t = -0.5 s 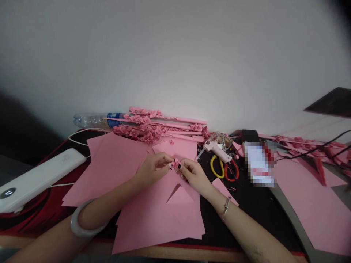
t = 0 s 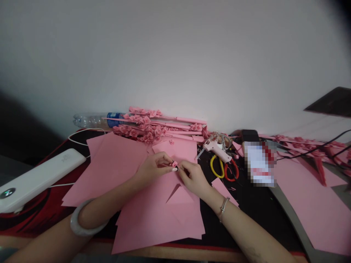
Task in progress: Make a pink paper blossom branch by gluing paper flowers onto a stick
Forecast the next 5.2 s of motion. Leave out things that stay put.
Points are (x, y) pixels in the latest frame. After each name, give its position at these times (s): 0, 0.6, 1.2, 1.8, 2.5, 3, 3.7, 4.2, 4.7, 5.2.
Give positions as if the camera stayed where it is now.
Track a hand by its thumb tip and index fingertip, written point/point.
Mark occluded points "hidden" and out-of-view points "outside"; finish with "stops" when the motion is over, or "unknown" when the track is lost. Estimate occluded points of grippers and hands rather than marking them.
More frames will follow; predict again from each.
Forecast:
left hand: (176, 169)/(172, 165) (176, 168)/(172, 162) (176, 167)/(172, 162) (176, 169)/(174, 162) (176, 171)/(176, 165) (174, 170)/(177, 166) (173, 170)/(178, 170) (176, 168)/(177, 161) (176, 166)/(175, 161) (176, 165)/(174, 161)
right hand: (179, 169)/(184, 176) (179, 169)/(182, 175) (180, 168)/(181, 176) (180, 169)/(182, 177) (180, 166)/(180, 169) (177, 170)/(176, 168) (179, 171)/(177, 168) (179, 169)/(178, 170) (179, 167)/(177, 165) (179, 169)/(177, 167)

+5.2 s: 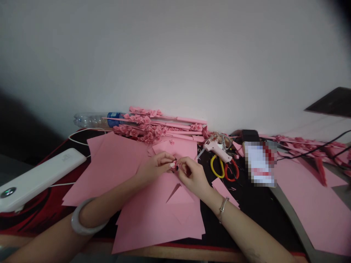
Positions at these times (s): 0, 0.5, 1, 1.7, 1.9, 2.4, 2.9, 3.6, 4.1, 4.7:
left hand: (176, 165)/(174, 161) (172, 166)/(176, 168) (176, 166)/(178, 163) (176, 167)/(177, 166) (176, 167)/(178, 166) (178, 166)/(178, 164) (178, 166)/(178, 167) (178, 168)/(172, 165) (177, 173)/(173, 165) (178, 174)/(172, 170)

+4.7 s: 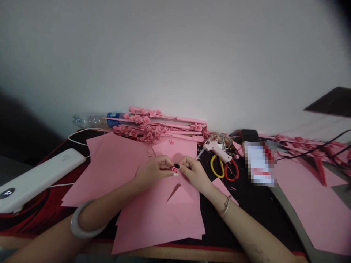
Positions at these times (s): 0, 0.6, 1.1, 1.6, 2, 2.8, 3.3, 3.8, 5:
right hand: (177, 165)/(181, 169) (175, 167)/(183, 170) (180, 162)/(182, 168) (176, 167)/(183, 170) (175, 167)/(183, 170) (178, 162)/(181, 165) (174, 168)/(183, 171) stops

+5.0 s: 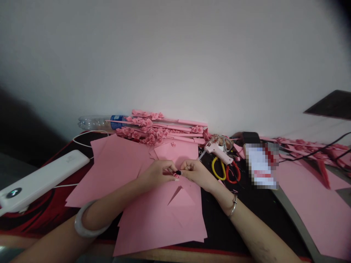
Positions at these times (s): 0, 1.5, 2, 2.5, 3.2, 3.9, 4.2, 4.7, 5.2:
left hand: (177, 179)/(175, 176) (178, 177)/(173, 174) (178, 179)/(174, 176) (178, 180)/(175, 177) (178, 174)/(175, 168) (176, 175)/(173, 169) (178, 177)/(174, 173) stops

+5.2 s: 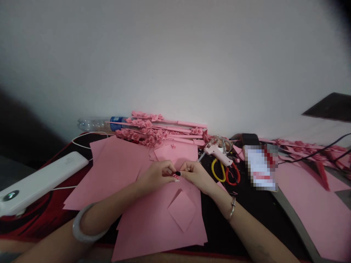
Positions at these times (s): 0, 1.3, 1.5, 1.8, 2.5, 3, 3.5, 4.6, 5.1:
small pink paper flower: (175, 176) (176, 178) (175, 176) (177, 177) (174, 166) (172, 164) (172, 166) stops
pale pink hot glue gun: (217, 152) (217, 152) (217, 152) (217, 152) (216, 150) (216, 150) (220, 145) (198, 165) (198, 166)
left hand: (178, 180)/(174, 175) (178, 181)/(175, 174) (177, 179)/(174, 173) (179, 180)/(175, 175) (177, 170)/(172, 164) (177, 167)/(173, 162) (176, 171)/(171, 165) (176, 171)/(172, 165) (174, 172)/(173, 167)
right hand: (175, 171)/(183, 175) (174, 174)/(182, 176) (175, 173)/(182, 175) (176, 172)/(182, 176) (212, 152)/(211, 145) (219, 159)/(224, 150) (221, 153)/(224, 143) (195, 173)/(194, 172) (194, 174)/(194, 173)

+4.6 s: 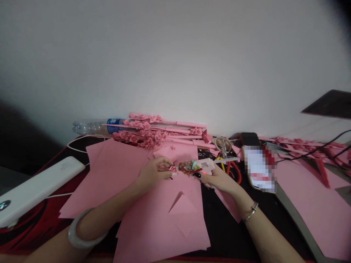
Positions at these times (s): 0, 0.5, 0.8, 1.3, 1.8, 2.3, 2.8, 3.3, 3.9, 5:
small pink paper flower: (173, 169) (173, 171) (172, 170) (172, 167) (172, 168) (174, 172) (176, 175) (177, 178) stops
pale pink hot glue gun: (199, 167) (198, 168) (198, 168) (196, 169) (204, 154) (204, 150) (206, 155) stops
left hand: (176, 174)/(172, 168) (174, 174)/(173, 170) (175, 173)/(173, 170) (177, 171)/(171, 168) (177, 171)/(170, 167) (178, 176)/(173, 171) (178, 181)/(174, 174) (179, 184)/(176, 177) (181, 186)/(176, 179) (181, 185)/(179, 177)
right hand: (196, 175)/(195, 174) (195, 176)/(195, 175) (195, 175)/(196, 177) (195, 175)/(195, 179) (207, 161)/(205, 150) (205, 162)/(202, 154) (187, 179)/(184, 174) (185, 179)/(182, 177) stops

